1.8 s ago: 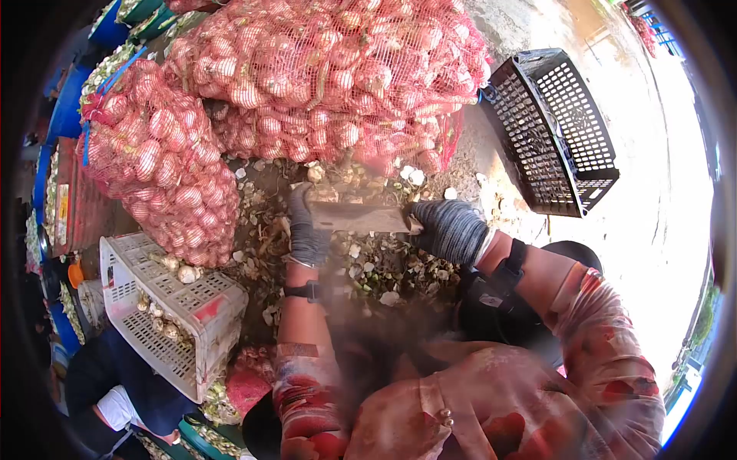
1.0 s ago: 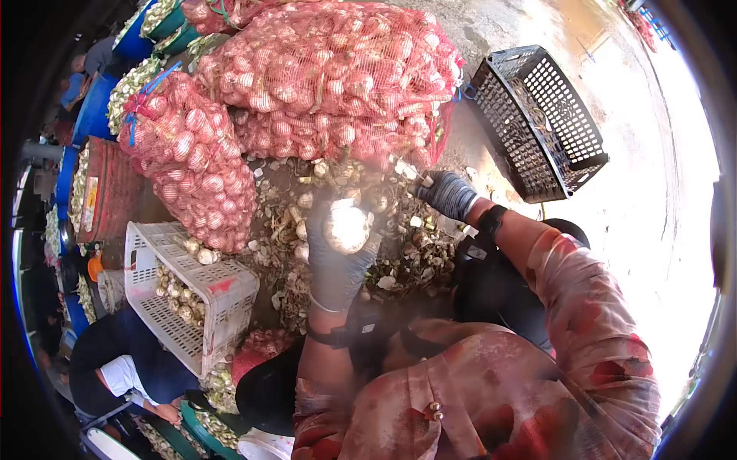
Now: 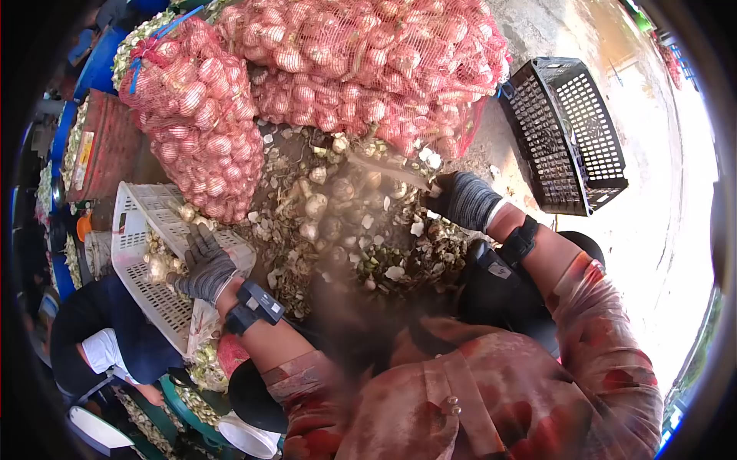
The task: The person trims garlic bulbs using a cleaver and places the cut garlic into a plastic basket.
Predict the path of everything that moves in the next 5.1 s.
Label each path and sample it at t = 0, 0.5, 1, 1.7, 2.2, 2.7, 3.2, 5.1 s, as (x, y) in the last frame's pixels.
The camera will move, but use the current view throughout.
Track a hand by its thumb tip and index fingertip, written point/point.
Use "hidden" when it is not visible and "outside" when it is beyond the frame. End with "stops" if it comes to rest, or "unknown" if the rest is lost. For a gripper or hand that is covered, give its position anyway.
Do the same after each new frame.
metal cleaver: (389, 171) (390, 168) (370, 188) (380, 239) (387, 159) (366, 208) (385, 171) (358, 196)
garlic bulb: hidden hidden (341, 174) (348, 211) (377, 215) (359, 223) (169, 229) hidden
left hand: (179, 242)/(181, 233) (326, 179)/(309, 172) (367, 188)/(355, 159) (388, 232)/(364, 204) (412, 223)/(383, 190) (368, 216)/(361, 194) (272, 184)/(273, 178) (358, 201)/(369, 187)
right hand: (426, 199)/(442, 200) (424, 192)/(437, 189) (428, 206)/(425, 192) (436, 246)/(426, 227) (405, 215)/(413, 230) (421, 234)/(422, 220) (417, 202)/(432, 203) (396, 237)/(390, 206)

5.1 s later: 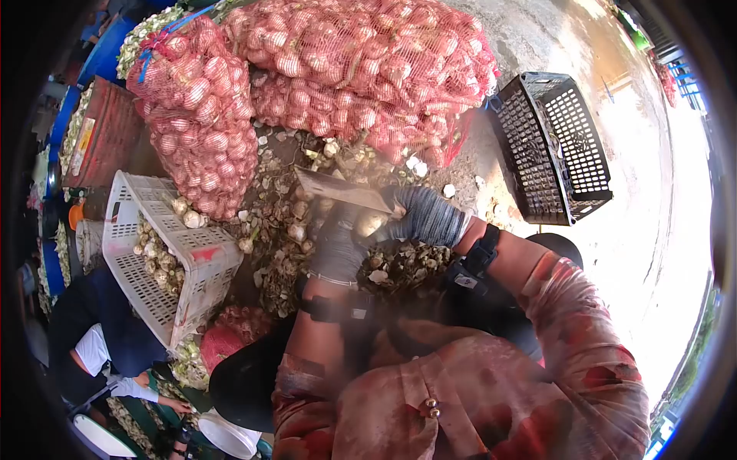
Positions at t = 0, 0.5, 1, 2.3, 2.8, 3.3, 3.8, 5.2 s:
metal cleaver: (343, 192) (383, 176) (379, 175) (361, 186) (358, 196) (355, 195) (363, 191) (392, 186)
left hand: (344, 198)/(355, 188) (299, 207)/(290, 203) (259, 234)/(245, 227) (197, 216)/(179, 193) (194, 229)/(173, 200) (185, 198)/(182, 192) (225, 222)/(211, 213) (360, 205)/(363, 193)
right hand: (377, 232)/(373, 204) (417, 199)/(423, 201) (400, 198)/(410, 191) (386, 202)/(395, 192) (390, 213)/(393, 198) (384, 210)/(394, 199) (393, 205)/(397, 190) (414, 208)/(423, 206)

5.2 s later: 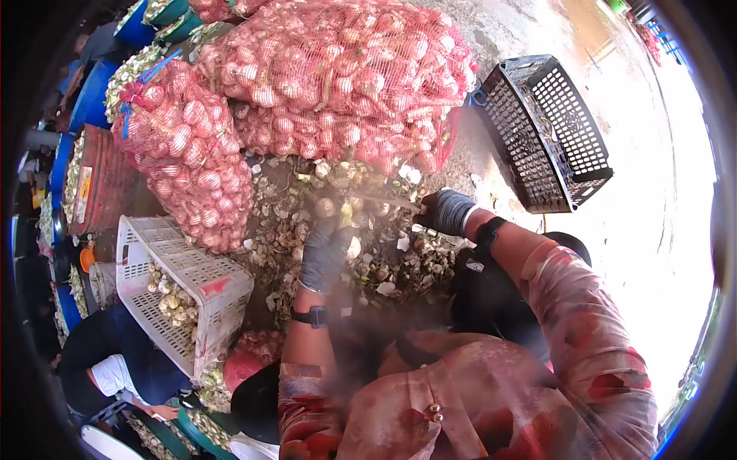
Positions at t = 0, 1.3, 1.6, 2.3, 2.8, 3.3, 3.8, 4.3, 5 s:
metal cleaver: (383, 200) (355, 257) (392, 182) (357, 201) (382, 167) (352, 191) (352, 250) (360, 180) (347, 220)
garlic bulb: (343, 219) (350, 230) (200, 280) hidden hidden hidden hidden hidden hidden
garlic bulb: hidden hidden hidden (321, 220) (346, 234) (332, 227) (340, 233) hidden hidden
left hand: (351, 228)/(353, 214) (362, 250)/(357, 234) (209, 288)/(210, 262) (327, 214)/(322, 207) (363, 237)/(358, 219) (345, 230)/(346, 210) (358, 243)/(337, 219) (228, 236)/(225, 230) (295, 261)/(292, 251)
right hand: (409, 220)/(418, 216) (402, 247)/(390, 233) (425, 204)/(428, 205) (397, 218)/(398, 209) (396, 209)/(406, 213) (384, 225)/(391, 219) (403, 242)/(395, 229) (392, 203)/(407, 195) (394, 233)/(399, 226)

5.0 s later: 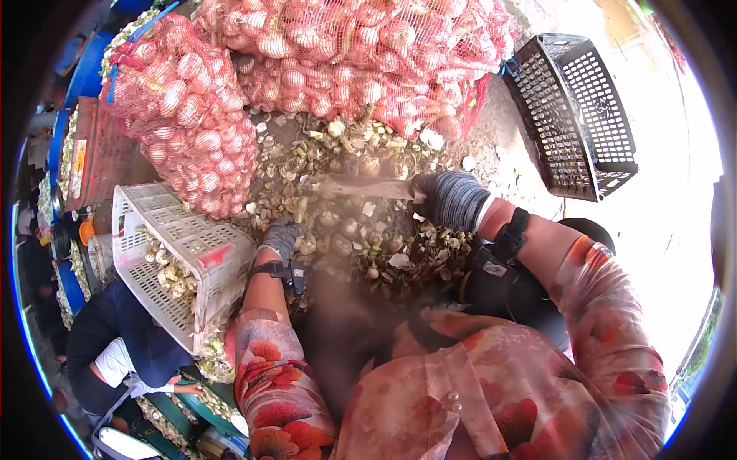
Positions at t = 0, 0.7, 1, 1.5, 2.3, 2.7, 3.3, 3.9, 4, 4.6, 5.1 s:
metal cleaver: (366, 187) (380, 126) (381, 152) (362, 245) (387, 146) (370, 221) (385, 152) (411, 180) (391, 157) (366, 228) (367, 253)
garlic bulb: hidden (379, 214) (362, 188) (355, 201) (386, 216) hidden hidden hidden hidden hidden hidden
garlic bulb: hidden (311, 244) (311, 244) (311, 244) (311, 244) (311, 244) (319, 222) (328, 199) (345, 207) (350, 194) (357, 215)
left hand: (302, 228)/(299, 217) (403, 221)/(374, 183) (394, 215)/(388, 192) (368, 228)/(365, 205) (408, 222)/(369, 178) (389, 215)/(387, 196) (295, 217)/(288, 208) (339, 206)/(330, 191) (358, 215)/(345, 194) (381, 221)/(380, 203) (380, 239)/(370, 213)
right hand: (419, 206)/(425, 198) (398, 195)/(404, 182) (400, 206)/(405, 200) (433, 233)/(418, 220) (400, 229)/(401, 207) (438, 228)/(433, 211) (423, 184)/(435, 178) (438, 211)/(441, 200) (420, 204)/(431, 198) (428, 233)/(424, 215) (435, 238)/(419, 223)

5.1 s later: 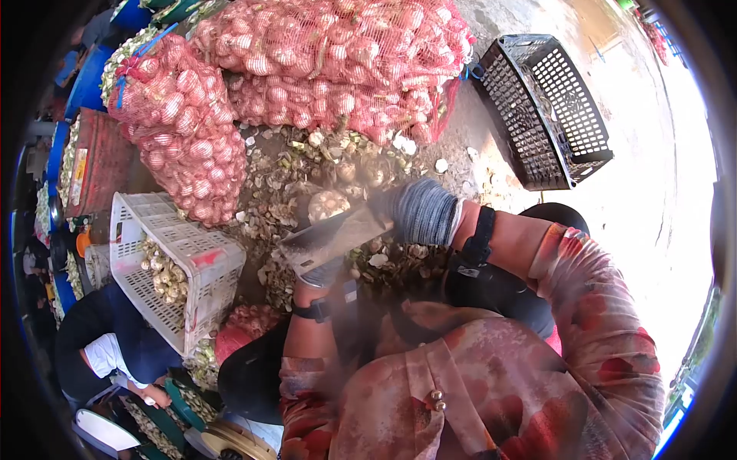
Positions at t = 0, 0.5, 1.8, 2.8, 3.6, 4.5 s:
metal cleaver: (336, 238) (356, 134) (344, 149) (348, 133) (349, 173) (334, 179)
garlic bulb: hidden hidden (342, 196) (347, 175) hidden hidden
left hand: (349, 227)/(339, 204) (189, 234)/(196, 220) (353, 200)/(330, 188) (366, 192)/(336, 151) (369, 188)/(356, 167) (346, 187)/(342, 171)
right hand: (398, 222)/(383, 210) (389, 165)/(401, 159) (364, 195)/(377, 188) (367, 185)/(363, 187) (386, 183)/(382, 166) (374, 181)/(368, 168)

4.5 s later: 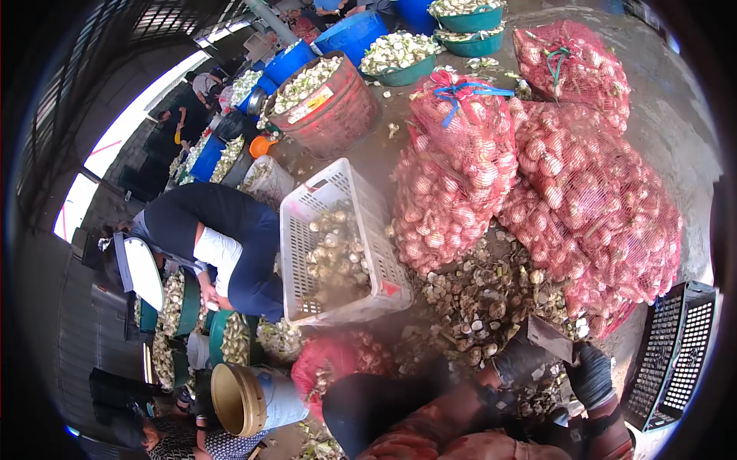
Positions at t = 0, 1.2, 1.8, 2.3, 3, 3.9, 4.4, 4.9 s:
metal cleaver: (550, 339) (508, 384) (582, 331) (534, 361) (578, 324) (566, 321) (550, 345) (527, 371)
garlic bulb: hidden (537, 365) (550, 385) hidden hidden hidden hidden hidden
garlic bulb: hidden hidden hidden hidden hidden (548, 355) (537, 345) (526, 342)
left hand: (557, 355)/(561, 341) (539, 385)/(541, 354) (555, 400)/(561, 350) (525, 351)/(533, 339) (514, 327)/(506, 315) (547, 363)/(546, 344) (547, 358)/(554, 347) (527, 350)/(528, 330)
right hand: (570, 361)/(575, 351) (548, 396)/(549, 381) (555, 382)/(552, 375) (561, 388)/(566, 376) (586, 359)/(593, 356) (561, 361)/(567, 357) (559, 378)/(566, 371) (558, 386)/(557, 375)

